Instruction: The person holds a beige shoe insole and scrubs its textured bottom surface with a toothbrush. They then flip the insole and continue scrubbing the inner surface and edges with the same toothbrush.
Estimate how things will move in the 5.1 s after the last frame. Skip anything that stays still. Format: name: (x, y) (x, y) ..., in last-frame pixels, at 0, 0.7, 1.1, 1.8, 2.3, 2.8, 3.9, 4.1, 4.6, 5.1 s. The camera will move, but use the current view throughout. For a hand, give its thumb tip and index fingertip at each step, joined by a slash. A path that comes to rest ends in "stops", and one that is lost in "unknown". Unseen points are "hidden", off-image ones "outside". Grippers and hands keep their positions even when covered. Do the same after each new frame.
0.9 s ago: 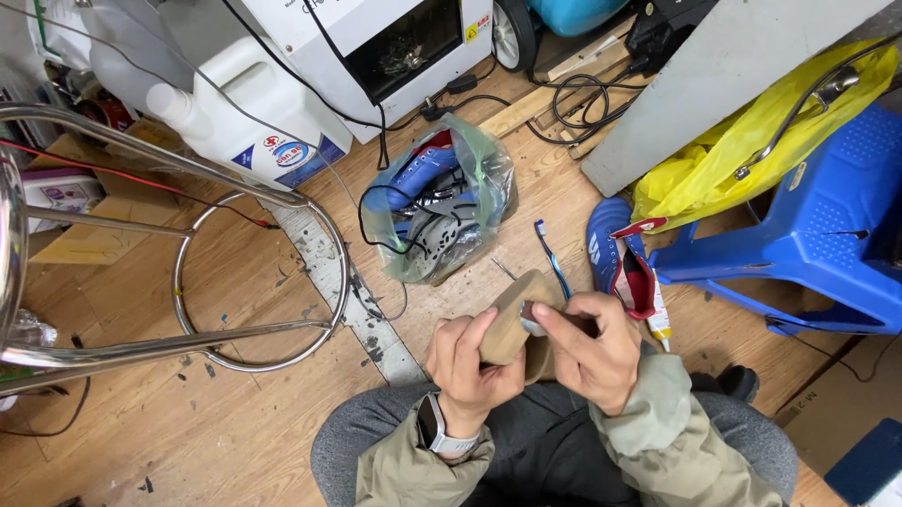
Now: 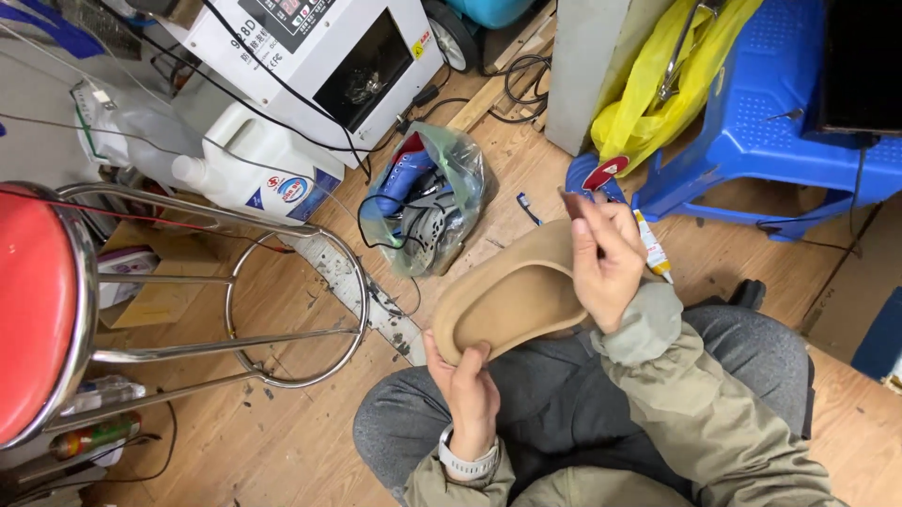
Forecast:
beige slide sandal: (514, 293) (558, 325) (552, 326) (551, 321) (561, 316) (554, 314) (537, 317) (547, 312) (522, 315) (518, 297)
small folded brown sandpaper: (575, 206) (525, 421) (527, 419) (522, 383) (524, 384) (523, 405) (530, 320) (512, 394) (582, 286) (528, 255)
left hand: (483, 344)/(455, 325) (531, 427)/(496, 395) (524, 436)/(491, 402) (523, 417)/(488, 383) (527, 419)/(486, 398) (516, 413)/(469, 381) (515, 398)/(470, 374) (511, 401)/(472, 373) (498, 391)/(459, 367) (497, 346)/(446, 340)
right hand: (582, 223)/(580, 198) (539, 442)/(511, 427) (535, 430)/(513, 423) (543, 404)/(520, 379) (553, 414)/(531, 382) (530, 408)/(523, 403) (549, 334)/(538, 315) (516, 406)/(503, 395) (592, 313)/(588, 287) (539, 275)/(533, 254)

